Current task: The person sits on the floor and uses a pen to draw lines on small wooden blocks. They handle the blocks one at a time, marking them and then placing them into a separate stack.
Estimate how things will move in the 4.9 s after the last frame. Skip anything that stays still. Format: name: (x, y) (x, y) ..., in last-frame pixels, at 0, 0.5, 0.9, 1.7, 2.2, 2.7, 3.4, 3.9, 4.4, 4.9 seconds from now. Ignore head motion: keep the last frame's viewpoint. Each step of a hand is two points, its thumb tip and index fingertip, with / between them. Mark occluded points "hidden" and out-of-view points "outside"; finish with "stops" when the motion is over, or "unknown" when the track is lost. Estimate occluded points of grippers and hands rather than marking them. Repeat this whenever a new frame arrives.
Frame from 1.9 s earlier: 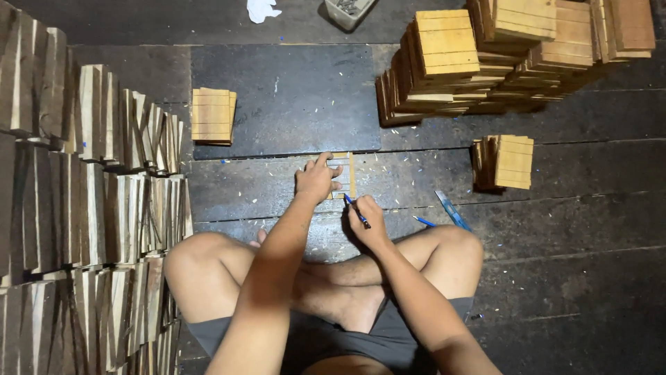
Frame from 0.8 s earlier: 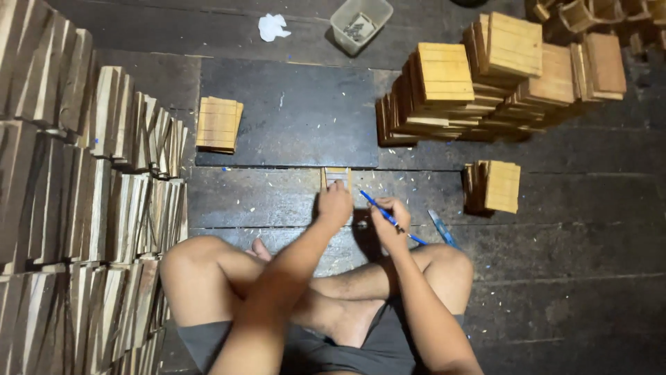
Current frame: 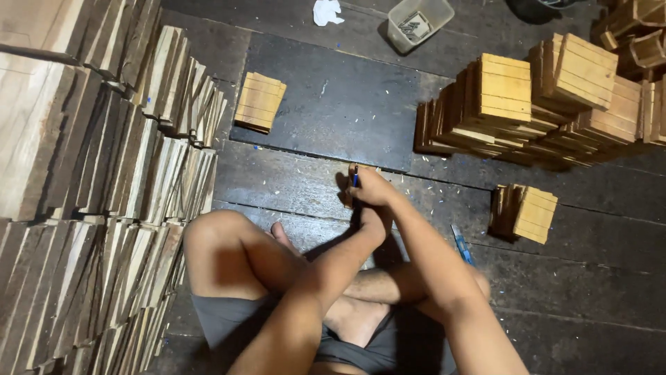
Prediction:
blue pen: (356, 179) (359, 162) (359, 165) (354, 172) (370, 160) (388, 174) (391, 169) (393, 161) (372, 163) (381, 160)
left hand: (385, 200)/(378, 195) (379, 211)/(376, 201) (376, 213)/(371, 204) (382, 211)/(377, 204) (383, 210)/(377, 205) (376, 209)/(378, 199) stops
right hand: (349, 191)/(352, 181) (351, 172)/(350, 163) (355, 174)/(353, 168) (346, 184)/(349, 180) (358, 163)/(368, 161) (377, 170)/(382, 169) (379, 167)/(385, 168) (382, 164)/(388, 162) (373, 169)/(371, 165) (368, 165)/(374, 165)

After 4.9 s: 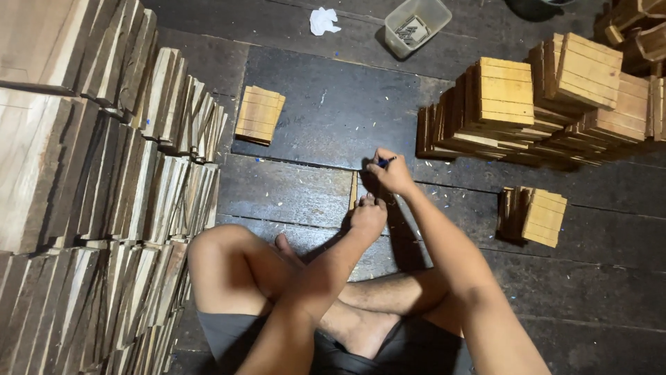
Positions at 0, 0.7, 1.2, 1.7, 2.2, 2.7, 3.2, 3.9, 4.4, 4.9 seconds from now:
blue pen: (382, 164) (369, 161) (379, 155) (396, 184) (455, 222) (443, 218) (442, 222) (540, 224) (556, 234) (523, 238)
grey tracing template: (367, 191) (368, 190) (368, 191) (367, 195) (388, 240) (388, 240) (388, 240) (388, 240) (382, 242) (364, 251)
small yellow wooden block: (362, 192) (363, 191) (363, 192) (362, 194) (369, 191) (370, 201) (315, 154) (262, 107) (256, 114) (256, 114)
small yellow wooden block: (544, 218) (544, 218) (544, 218) (544, 218) (544, 218) (544, 218) (544, 218) (544, 218) (545, 216) (505, 216)
left hand: (378, 210)/(378, 200) (378, 211)/(376, 201) (378, 210)/(377, 198) (376, 216)/(377, 207) (384, 207)/(364, 178) (366, 195)/(356, 183) (302, 140)/(296, 130) (278, 128)/(245, 95) (399, 250)/(399, 216) (381, 257)/(383, 223)
right hand: (368, 169)/(375, 169) (372, 170)/(364, 165) (370, 164)/(374, 161) (383, 178)/(390, 179) (449, 212)/(452, 215) (435, 207)/(439, 209) (429, 208)/(432, 208) (536, 213)/(526, 213) (524, 231)/(556, 234) (488, 236)/(514, 237)

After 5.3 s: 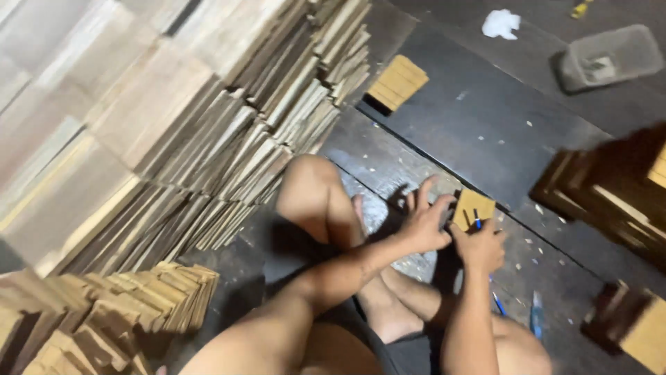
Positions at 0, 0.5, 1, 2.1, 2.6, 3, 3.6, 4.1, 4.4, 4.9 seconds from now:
blue pen: (478, 222) (478, 221) (481, 234) (463, 226) (464, 222) (465, 223) (463, 223) (480, 231) (465, 229) (464, 230)
grey tracing template: (434, 229) (440, 228) (462, 219) (455, 207) stops
left hand: (444, 238)/(451, 203) (448, 236)/(449, 205) (476, 226)/(479, 195) (442, 226)/(453, 206) (444, 227)/(455, 206) (446, 227)/(455, 206) (444, 226)/(456, 207) (447, 219)/(454, 209) (449, 223)/(456, 207) (450, 218)/(459, 204)
right hand: (453, 232)/(485, 228) (452, 218)/(472, 221) (457, 233)/(470, 224) (448, 232)/(467, 218) (451, 232)/(469, 219) (450, 232)/(469, 219) (448, 231)/(468, 219) (456, 236)/(477, 224) (454, 237)/(468, 224) (453, 237)/(465, 226)

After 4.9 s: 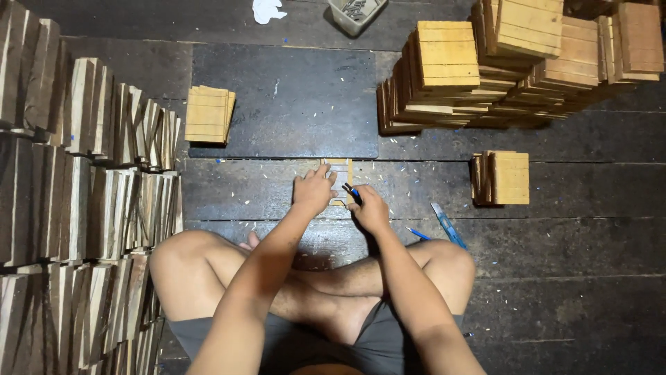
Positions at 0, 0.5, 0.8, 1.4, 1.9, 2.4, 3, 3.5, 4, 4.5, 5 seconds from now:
blue pen: (353, 194) (380, 180) (367, 180) (363, 201) (363, 183) (366, 215) (366, 202) (354, 219) stops
right hand: (349, 205)/(351, 190) (382, 172)/(375, 181) (361, 179)/(363, 178) (356, 197)/(361, 202) (358, 180)/(360, 182) (361, 209)/(364, 212) (360, 199)/(361, 204) (347, 218)/(352, 225) stops

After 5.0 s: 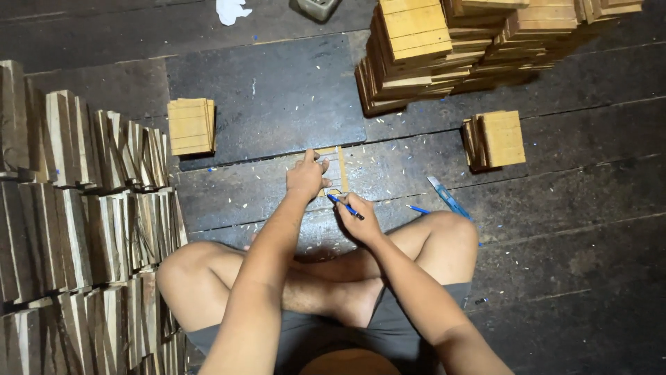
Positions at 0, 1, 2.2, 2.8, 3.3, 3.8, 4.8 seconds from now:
blue pen: (347, 206) (345, 207) (339, 210) (351, 167) (337, 146) (336, 137) (337, 131)
right hand: (340, 203)/(345, 208) (340, 203)/(343, 211) (333, 206)/(338, 213) (343, 163)/(346, 162) (327, 145)/(331, 146) (327, 140)/(332, 142) (331, 141)/(335, 138)

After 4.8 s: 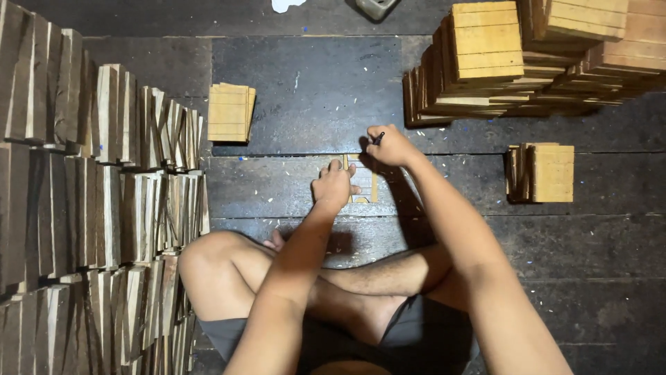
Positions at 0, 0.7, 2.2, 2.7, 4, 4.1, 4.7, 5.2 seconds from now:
blue pen: (377, 141) (374, 152) (379, 139) (375, 143) (422, 192) (421, 194) (420, 191) (307, 138)
grey tracing template: (361, 180) (359, 180) (360, 179) (360, 178) (388, 230) (388, 230) (388, 230) hidden
small yellow wooden block: (362, 179) (360, 179) (361, 178) (360, 178) (238, 100) (235, 107) (228, 95) (233, 105)
left hand: (357, 188)/(355, 170) (356, 188)/(354, 171) (356, 187)/(354, 171) (357, 189)/(354, 171) (266, 126)/(231, 99) (263, 122)/(226, 101) (244, 115)/(222, 74) (239, 85)/(201, 80)
right hand: (369, 150)/(373, 147) (364, 153)/(368, 155) (367, 144)/(372, 144) (367, 151)/(367, 146) (407, 186)/(410, 182) (406, 186)/(409, 182) (404, 185)/(407, 181) (294, 141)/(293, 125)

